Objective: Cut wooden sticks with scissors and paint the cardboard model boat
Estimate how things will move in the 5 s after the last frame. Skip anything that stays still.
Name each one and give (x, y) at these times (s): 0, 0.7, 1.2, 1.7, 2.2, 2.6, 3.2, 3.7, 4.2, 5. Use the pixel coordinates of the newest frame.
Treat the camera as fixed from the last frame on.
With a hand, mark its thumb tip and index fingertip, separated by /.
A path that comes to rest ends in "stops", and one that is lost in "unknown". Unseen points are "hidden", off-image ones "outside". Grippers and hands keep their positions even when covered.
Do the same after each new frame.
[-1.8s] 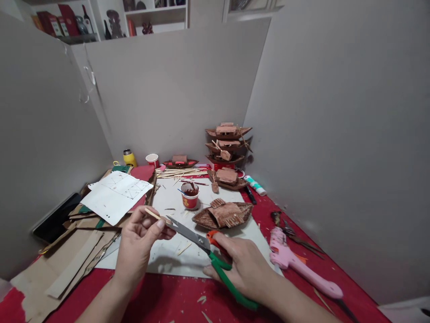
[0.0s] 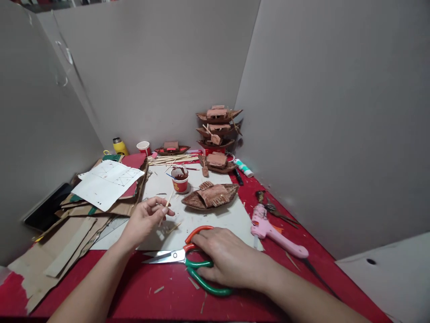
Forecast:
flat wooden stick: (168, 203) (197, 223) (217, 207) (214, 209) (194, 230) (195, 225) (189, 226) (186, 225) (187, 227) (185, 213)
thin short wooden stick: (173, 230) hidden hidden (175, 216) (174, 211) (177, 219) (184, 223) (185, 225) (179, 222) hidden
left hand: (171, 208)/(168, 206) (192, 229)/(187, 238) (174, 228)/(173, 227) (174, 219)/(173, 222) (178, 215)/(176, 206) (180, 216)/(177, 210) (187, 230)/(185, 221) (185, 228)/(185, 223) (180, 220)/(178, 223) (170, 217)/(170, 218)
right hand: (201, 268)/(198, 252) (195, 223)/(194, 230) (213, 206)/(213, 210) (209, 209)/(207, 214) (195, 234)/(199, 242) (195, 228)/(196, 235) (192, 233)/(191, 238) (192, 231)/(193, 238) (193, 233)/(192, 240) (195, 222)/(194, 229)

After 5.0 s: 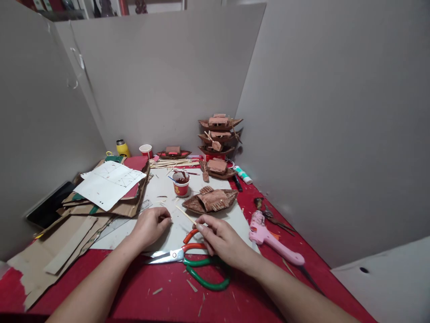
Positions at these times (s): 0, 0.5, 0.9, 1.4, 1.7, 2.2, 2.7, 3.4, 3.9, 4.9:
scissors with green and orange handles: (178, 255) (178, 255) (178, 255) (178, 255) (178, 255) (178, 255) (177, 257) (178, 258) (193, 224) (190, 224)
flat wooden stick: (186, 215) (182, 224) (183, 224) (180, 225) (178, 225) (178, 220) (145, 197) (135, 189) (136, 193) (150, 201)
left hand: (171, 219)/(171, 220) (182, 218)/(178, 226) (180, 215)/(178, 228) (182, 217)/(177, 227) (182, 219)/(178, 226) (176, 213)/(176, 220) (147, 191)/(141, 193) (122, 183)/(124, 184) (123, 183)/(125, 189) (141, 191)/(143, 194)
right hand: (196, 224)/(195, 232) (191, 230)/(194, 243) (191, 232)/(194, 247) (188, 236)/(195, 254) (188, 235)/(195, 251) (189, 236)/(196, 246) (213, 266)/(197, 256) (207, 267)/(204, 260) (199, 249)/(201, 232) (194, 243)/(200, 231)

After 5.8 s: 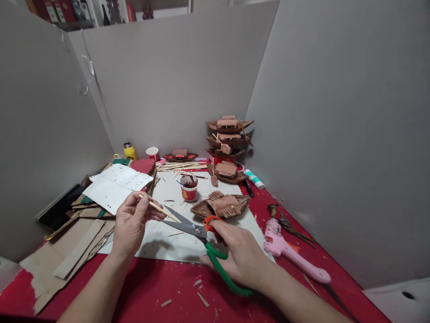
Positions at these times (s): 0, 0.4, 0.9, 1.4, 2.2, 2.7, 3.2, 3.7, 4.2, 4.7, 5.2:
right hand: (206, 253)/(208, 235) (205, 253)/(209, 237) (205, 251)/(208, 235) (205, 253)/(211, 243) (204, 258)/(214, 251) (203, 257)/(207, 244) (201, 258)/(210, 252) (199, 257)/(207, 246) (203, 254)/(209, 247) (199, 258)/(207, 245) (201, 256)/(212, 251)

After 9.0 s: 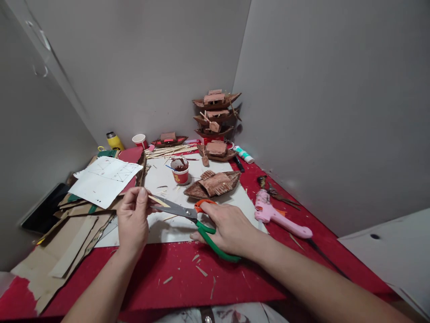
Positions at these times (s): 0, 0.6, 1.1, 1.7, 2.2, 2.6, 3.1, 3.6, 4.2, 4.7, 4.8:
flat wooden stick: (157, 200) (157, 199) (158, 200) (157, 199) (153, 199) (152, 200) (158, 218) (158, 242) (156, 238) (155, 236) (164, 234)
left hand: (145, 191)/(147, 195) (146, 190)/(149, 195) (148, 189)/(147, 192) (148, 190)/(147, 193) (144, 188)/(143, 191) (145, 188)/(143, 191) (149, 190)/(149, 190) (167, 209)/(167, 211) (140, 248)/(152, 252) (149, 244)/(149, 251) (156, 240)/(156, 248)
right hand: (194, 230)/(203, 219) (194, 231)/(203, 219) (194, 230)/(205, 220) (194, 231)/(205, 221) (194, 229)/(204, 219) (193, 236)/(205, 223) (193, 228)/(205, 224) (195, 225)/(206, 219) (198, 227)/(206, 222) (196, 227)/(208, 227) (194, 228)/(207, 228)

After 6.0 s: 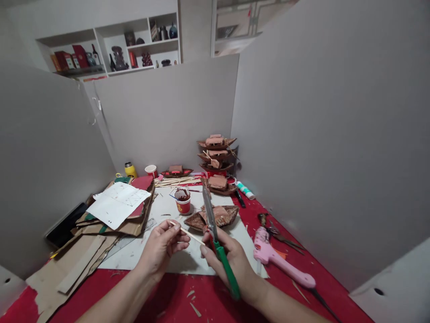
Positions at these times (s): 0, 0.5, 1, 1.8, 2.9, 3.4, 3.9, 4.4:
scissors with green and orange handles: (212, 223) (197, 230) (192, 242) stops
flat wooden stick: (187, 233) (162, 217) (160, 221) (162, 225) stops
left hand: (182, 224)/(177, 227) (155, 209)/(157, 211) (154, 216)/(156, 217) (158, 220)/(156, 220) (152, 215)/(155, 217) stops
right hand: (202, 246)/(204, 246) (196, 255)/(201, 246) (190, 267)/(198, 247) (189, 268)/(201, 247) (191, 264)/(203, 251) stops

